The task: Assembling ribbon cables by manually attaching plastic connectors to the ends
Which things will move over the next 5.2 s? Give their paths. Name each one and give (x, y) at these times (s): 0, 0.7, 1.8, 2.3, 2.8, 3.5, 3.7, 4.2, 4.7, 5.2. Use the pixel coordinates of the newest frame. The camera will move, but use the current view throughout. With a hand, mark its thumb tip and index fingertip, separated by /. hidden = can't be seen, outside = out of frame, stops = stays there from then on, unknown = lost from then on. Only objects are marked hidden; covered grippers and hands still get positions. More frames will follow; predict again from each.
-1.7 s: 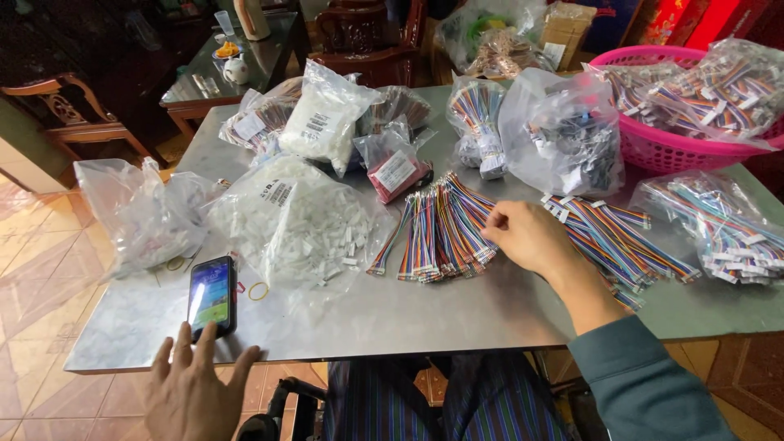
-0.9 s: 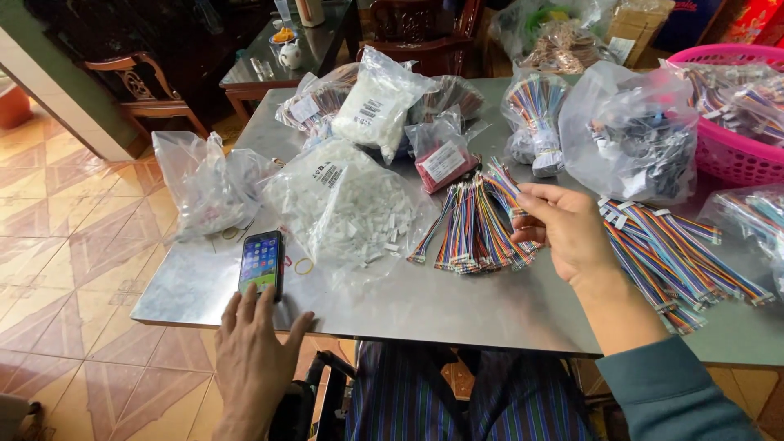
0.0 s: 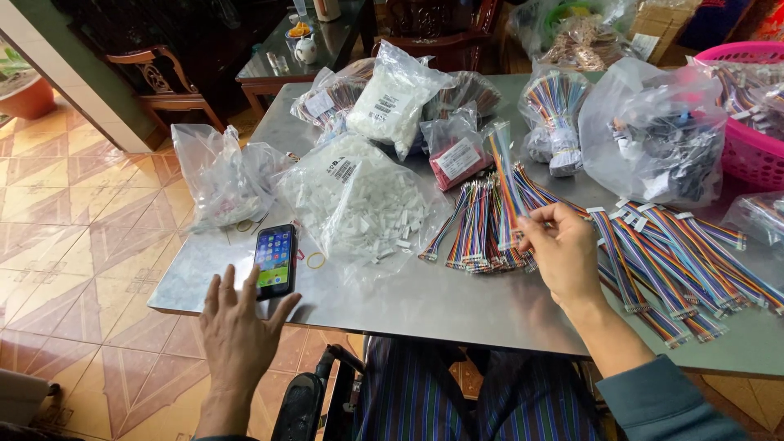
multicolored ribbon cable: (507, 186) (504, 192) (504, 192) (500, 193) (497, 197) (498, 197) (498, 199) (523, 194) (553, 192) (576, 195)
left hand: (296, 297)/(255, 263) (298, 307)/(249, 268) (298, 307)/(252, 263) (379, 329)/(360, 275) (366, 322)/(348, 274) (312, 296)/(259, 245) (307, 287)/(252, 238) (412, 304)/(392, 255) (468, 275)/(468, 251) (466, 277)/(467, 259)
right hand: (520, 218)/(526, 226) (499, 235)/(506, 228) (497, 234)/(505, 231) (490, 235)/(499, 231) (487, 238)/(494, 233) (488, 237)/(494, 235) (488, 238)/(496, 235) (506, 236)/(516, 237) (553, 228)/(563, 228) (562, 228)/(566, 222)

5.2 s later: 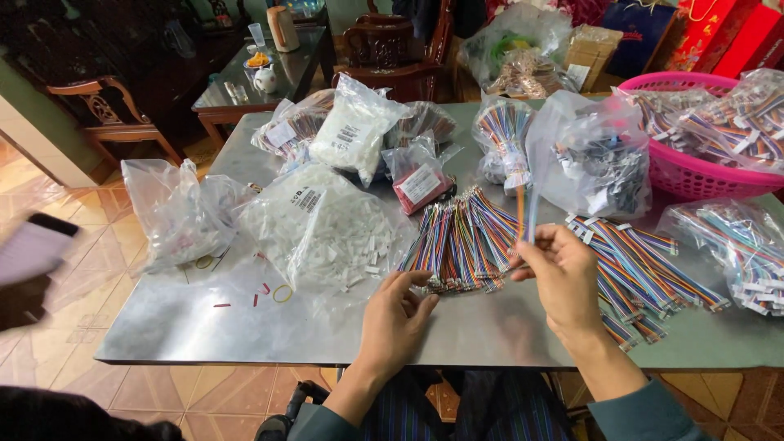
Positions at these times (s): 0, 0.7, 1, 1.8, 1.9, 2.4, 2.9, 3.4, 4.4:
multicolored ribbon cable: (527, 214) (489, 265) (472, 262) (453, 256) (470, 252) (478, 278) (511, 293) (467, 278) (486, 283)
left hand: (433, 299)/(433, 280) (438, 294)/(448, 295) (455, 307)/(452, 309) (439, 260)/(443, 259) (460, 262)/(462, 268) (458, 320)/(456, 329) (472, 334)/(462, 331) (462, 324)/(459, 329) (464, 332)/(462, 340)
right hand: (517, 245)/(520, 240) (476, 305)/(477, 303) (471, 287)/(461, 300) (474, 265)/(474, 239) (474, 266)/(471, 243) (466, 300)/(460, 304) (473, 302)/(474, 305) (482, 287)/(462, 310) (456, 321)/(459, 328)

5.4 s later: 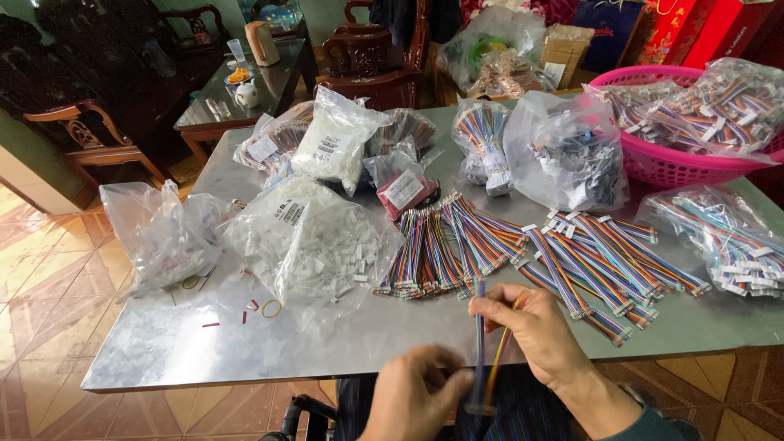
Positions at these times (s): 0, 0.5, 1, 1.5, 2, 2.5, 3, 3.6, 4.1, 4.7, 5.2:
multicolored ribbon cable: (485, 349) (471, 381) (481, 385) (490, 350) (494, 350) (492, 349) (495, 328) (489, 326) (493, 333) (503, 345) (493, 329)
small white plastic connector: hidden hidden hidden hidden hidden (432, 308) (434, 292) (439, 294) (442, 299) stops
left hand: (469, 377)/(462, 374) (454, 321)/(447, 328) (452, 320)/(446, 331) (390, 288)/(393, 288) (363, 280)/(357, 282) (441, 316)/(435, 305) (428, 291)/(438, 276) (431, 291)/(438, 283) (434, 293)/(441, 285) (438, 309)/(441, 288) (438, 307)/(440, 290)
right hand: (472, 304)/(474, 313) (445, 335)/(449, 348) (443, 341)/(445, 351) (459, 312)/(456, 318) (457, 312)/(465, 327) (452, 314)/(461, 331) (455, 301)/(457, 309) (449, 307)/(456, 316) (450, 306)/(459, 324) (455, 310)/(460, 319) (453, 302)/(454, 317)

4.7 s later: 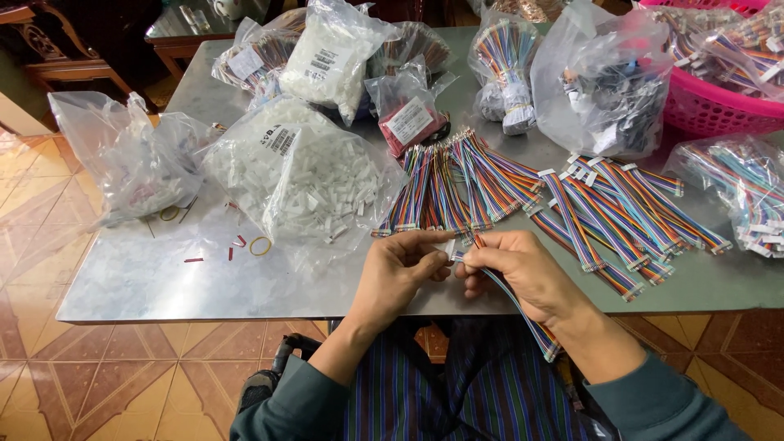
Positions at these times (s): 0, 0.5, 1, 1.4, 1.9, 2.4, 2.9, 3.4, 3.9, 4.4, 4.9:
multicolored ribbon cable: (512, 298) (502, 280) (498, 276) (498, 276) (493, 277) (491, 289) (498, 295) (493, 288) (452, 241) (473, 254) (491, 291)
small white plastic connector: (448, 249) (448, 248) (448, 247) (448, 248) (444, 245) (452, 246) (456, 248) (472, 221) (432, 167) (465, 182) (452, 230)
left hand: (444, 256)/(448, 234) (443, 254)/(446, 236) (442, 255)/(447, 237) (443, 255)/(449, 237) (438, 239)/(445, 242) (447, 244)/(450, 259) (450, 247)/(450, 265) (458, 249)/(468, 242) (474, 278)/(467, 294) (487, 305)/(478, 313) (492, 298)/(461, 296)
right hand: (463, 259)/(467, 268) (461, 250)/(460, 265) (459, 251)/(460, 267) (458, 262)/(463, 270) (456, 254)/(449, 263) (457, 253)/(449, 267) (459, 258)/(453, 273) (471, 238)/(467, 242) (457, 270)/(456, 271) (476, 248)/(476, 248) (491, 234)/(488, 239)

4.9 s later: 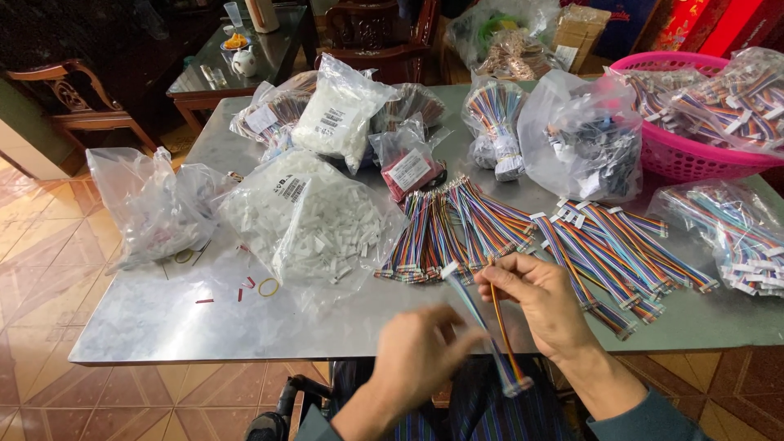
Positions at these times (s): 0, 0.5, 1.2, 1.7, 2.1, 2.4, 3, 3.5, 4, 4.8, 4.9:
multicolored ribbon cable: (489, 328) (463, 353) (469, 351) (466, 356) (465, 352) (468, 364) (465, 357) (465, 358) (465, 366) (465, 372) (466, 372)
small white plastic connector: (450, 269) (443, 300) (447, 298) (445, 300) (444, 301) (443, 303) (442, 302) (441, 302) (443, 304) hidden hidden
left hand: (489, 335)/(460, 333) (450, 294)/(443, 301) (454, 292)/(450, 300) (444, 297)/(447, 304) (443, 307)/(443, 309) (444, 297)/(447, 304) stops
right hand: (486, 273)/(484, 278) (449, 306)/(449, 316) (452, 305)/(454, 317) (455, 308)/(454, 318) (450, 312)/(452, 322) (451, 307)/(456, 318) (453, 309)/(454, 319) (453, 307)/(456, 317) (450, 311)/(453, 319) stops

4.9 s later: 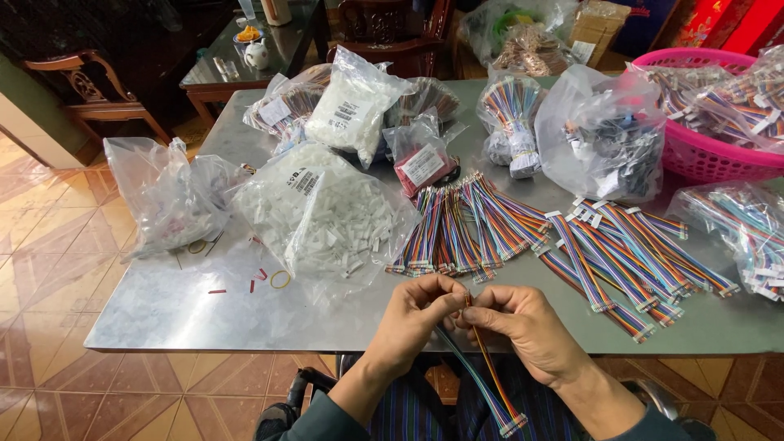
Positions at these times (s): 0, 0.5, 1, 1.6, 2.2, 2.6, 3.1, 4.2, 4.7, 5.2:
multicolored ribbon cable: (479, 369) (478, 367) (481, 351) (484, 356) (492, 368) (478, 364) (483, 355) (494, 361) (496, 363) (501, 365)

